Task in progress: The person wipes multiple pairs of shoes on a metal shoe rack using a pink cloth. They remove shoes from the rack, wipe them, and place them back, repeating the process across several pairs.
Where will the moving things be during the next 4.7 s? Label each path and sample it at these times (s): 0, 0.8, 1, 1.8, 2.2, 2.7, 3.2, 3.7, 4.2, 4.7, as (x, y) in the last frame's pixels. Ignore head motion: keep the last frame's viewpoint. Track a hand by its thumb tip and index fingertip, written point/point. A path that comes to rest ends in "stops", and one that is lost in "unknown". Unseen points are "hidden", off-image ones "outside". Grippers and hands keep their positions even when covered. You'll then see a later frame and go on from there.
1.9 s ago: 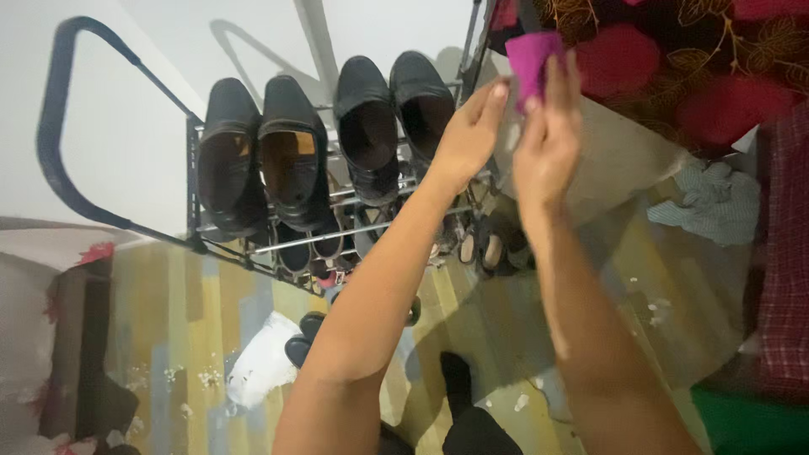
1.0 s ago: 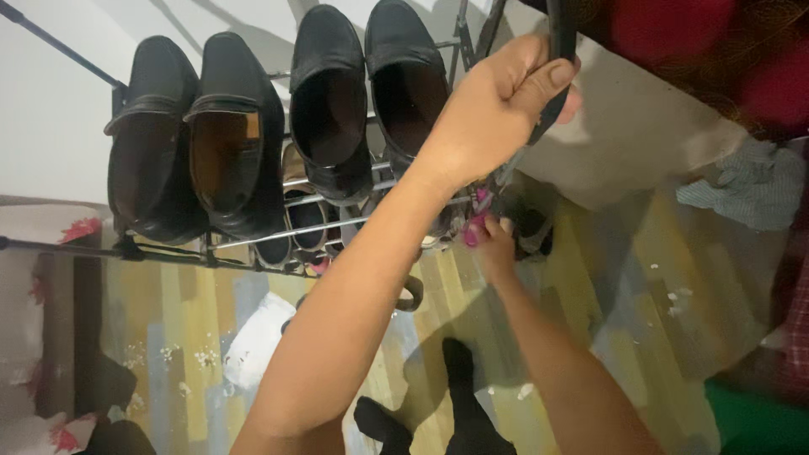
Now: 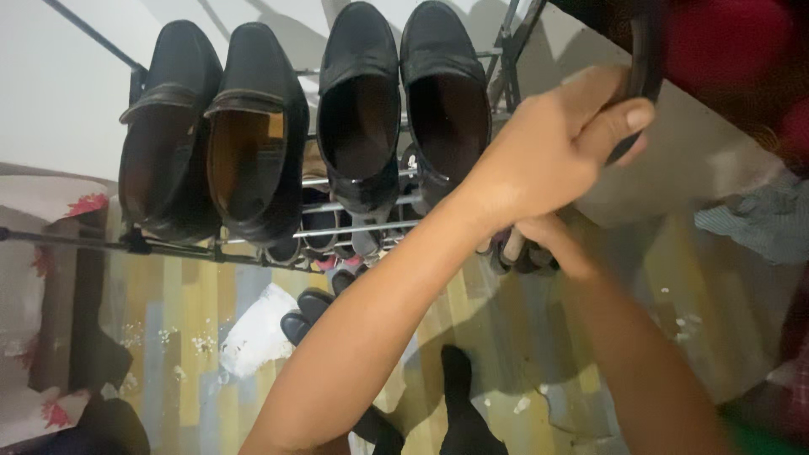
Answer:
pink cloth: hidden hidden hidden (237, 244) (248, 238) (160, 221) (175, 249) (144, 255) (11, 166) (78, 228)
left hand: (638, 109)/(635, 103) (700, 87)/(697, 71) (693, 88)/(675, 78) outside (8, 238)/(3, 237) (23, 230)/(17, 235) (21, 223)/(14, 232) (16, 226)/(10, 235) (56, 229)/(56, 224) (56, 230)/(45, 228)
right hand: (500, 167)/(495, 163) (489, 245)/(492, 241) (480, 273)/(486, 252) (190, 262)/(167, 247) (206, 257)/(187, 247) (147, 255)/(147, 224) (170, 244)/(169, 236) (136, 257)/(137, 252) (40, 191)/(24, 174) (92, 254)/(49, 226)

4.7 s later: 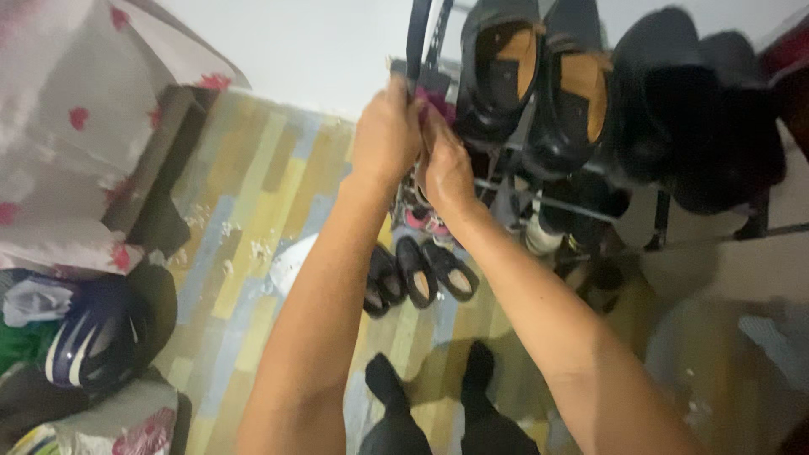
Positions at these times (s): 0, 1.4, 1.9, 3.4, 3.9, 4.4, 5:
pink cloth: (436, 107) (400, 281) (422, 301) (508, 187) (468, 293) (468, 292) (478, 327)
black loafer with dark insole: (374, 298) (360, 276) (356, 296) (459, 166) (479, 175) stops
black loafer with dark insole: (388, 276) (386, 261) (394, 275) (515, 189) stops
black loafer with tan insole: (416, 270) (416, 270) (416, 270) (416, 270) (416, 270) (417, 268) (435, 300)
black loafer with tan insole: (449, 269) (449, 269) (449, 269) (449, 269) (449, 269) (451, 269) (463, 295)
left hand: (419, 101)/(409, 95) (384, 308)/(384, 307) (370, 357)/(370, 348) (465, 193)/(469, 173) (431, 290)/(430, 265) (428, 317)/(427, 302) (444, 343)/(447, 323)
right hand: (423, 133)/(423, 96) (398, 295)/(395, 295) (422, 327)/(412, 321) (515, 200)/(511, 188) (490, 308)/(472, 289) (467, 301)/(457, 288) (486, 332)/(483, 328)

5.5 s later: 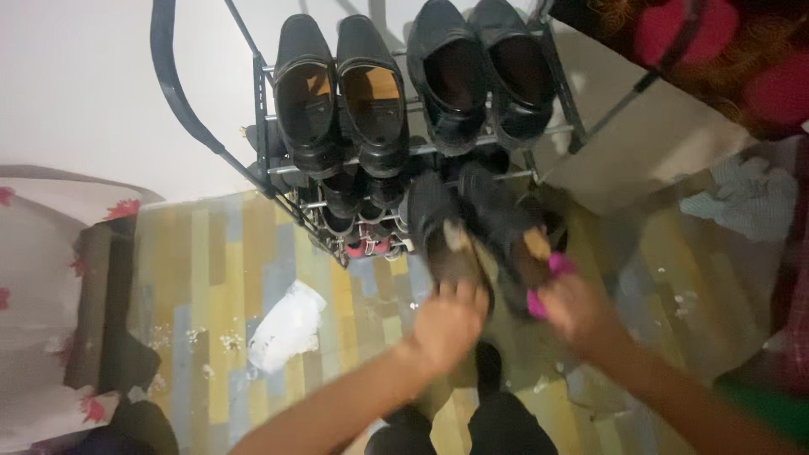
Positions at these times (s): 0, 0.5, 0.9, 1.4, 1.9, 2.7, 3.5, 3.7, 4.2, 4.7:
pink cloth: (546, 284) (488, 171) (479, 164) (478, 169) (408, 247) (381, 190) (373, 310) (375, 313) (467, 230) (474, 216)
black loafer with tan insole: (445, 240) (432, 162) (422, 169) (422, 166) (425, 182) stops
black loafer with tan insole: (508, 234) (495, 156) (486, 166) (487, 155) (479, 170) stops
pair of brown slip-on shoes: (354, 217) (354, 217) (354, 217) (354, 217) (354, 217) (319, 201) (332, 325) (338, 329) (342, 317) (342, 317)
dark grey sandals: hidden hidden hidden hidden (394, 223) (382, 191) (354, 295) (369, 293) (406, 307) (406, 307)
left hand: (469, 315)/(470, 303) (444, 196)/(445, 185) (438, 192)/(440, 176) (440, 197)/(437, 166) (358, 267)/(346, 253) (311, 194)/(308, 190) (332, 332)/(329, 333) (343, 340)/(339, 339) (434, 231)/(426, 205) (454, 202)/(447, 182)
right hand: (552, 308)/(541, 297) (492, 188)/(488, 175) (488, 176)/(485, 162) (480, 191)/(476, 166) (414, 252)/(404, 237) (369, 187)/(376, 172) (379, 311)/(376, 305) (380, 310)/(374, 302) (467, 235)/(461, 211) (463, 208)/(467, 178)

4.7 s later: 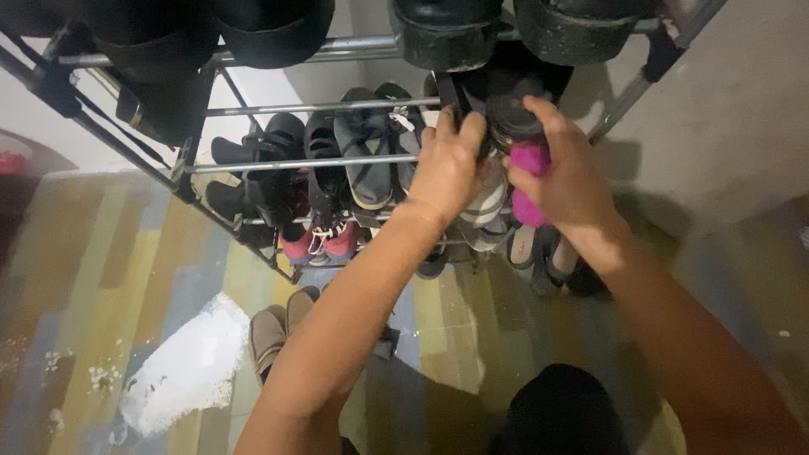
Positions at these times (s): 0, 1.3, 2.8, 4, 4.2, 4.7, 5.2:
pink cloth: (528, 177) (332, 318) (163, 99) (179, 87) (181, 85) (189, 100) (196, 115)
pair of black flip-flops: (499, 101) (333, 348) (311, 343) stops
left hand: (485, 164)/(479, 120) (299, 320)/(280, 298) (207, 193)/(209, 180) (198, 191)/(193, 193) (216, 196)/(194, 192) (194, 203)/(200, 193) (217, 219)/(221, 210)
right hand: (506, 162)/(530, 92) (316, 323)/(329, 290) (150, 111)/(163, 91) (198, 50)/(216, 37) (146, 76)/(160, 59) (277, 87)/(281, 72) (358, 130)/(355, 104)

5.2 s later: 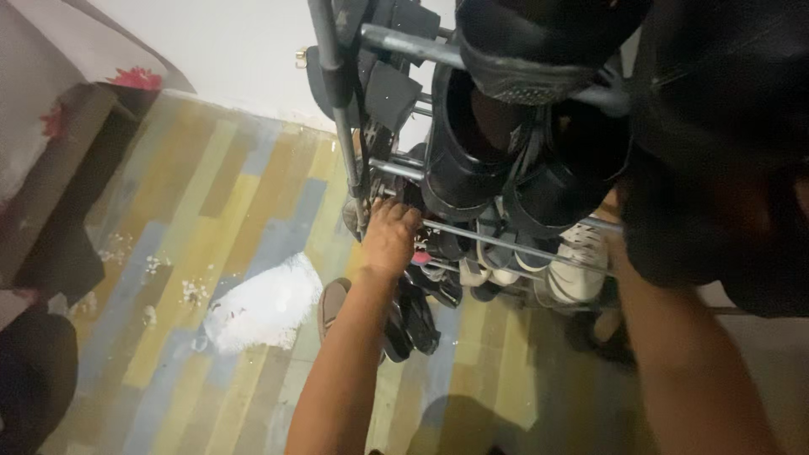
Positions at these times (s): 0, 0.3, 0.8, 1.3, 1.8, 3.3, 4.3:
pink cloth: (413, 127) (416, 138) (421, 151) (435, 243) (597, 285) hidden hidden
left hand: (413, 224)/(417, 218) (412, 237)/(418, 203) (377, 207)/(371, 203) (381, 221)/(377, 210) (382, 219)/(377, 214) (431, 216)/(419, 216) (461, 234)/(439, 203)
right hand: (543, 193)/(546, 168) (434, 159)/(430, 132) (397, 178)/(396, 173) (462, 258)/(439, 249) (626, 313)/(603, 289) (568, 179)/(574, 166) (678, 182)/(677, 170)

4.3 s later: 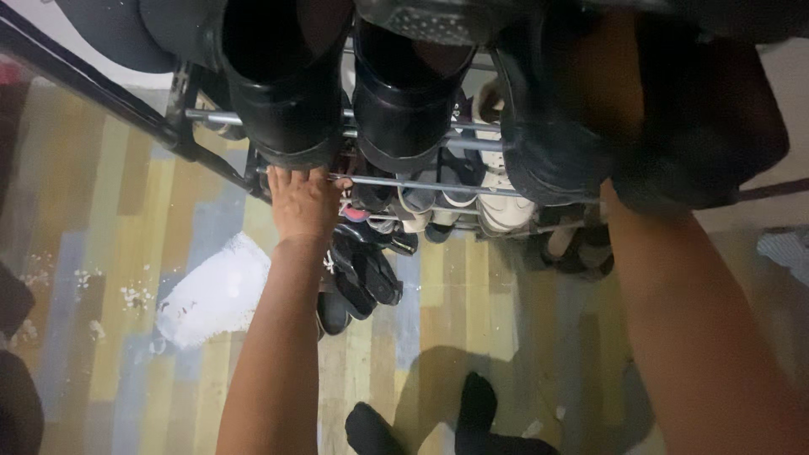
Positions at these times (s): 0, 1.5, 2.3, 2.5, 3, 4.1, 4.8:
pink cloth: hidden (557, 208) (569, 205) (580, 226) (562, 201) (448, 215) (423, 352)
grey cross-strap sandal: (416, 192) (416, 192) (416, 192) (416, 192) (416, 192) (418, 183) (406, 276)
left hand: (351, 180)/(319, 150) (351, 183)/(330, 156) (345, 186)/(325, 166) (343, 190)/(324, 165) (345, 185)/(324, 146) (422, 206)/(413, 173) (415, 346)/(408, 333)
right hand: (572, 60)/(570, 45) (568, 225)/(570, 213) (605, 218)/(616, 221) (607, 228)/(609, 225) (610, 215)/(609, 205) (467, 218)/(454, 203) (435, 353)/(425, 341)

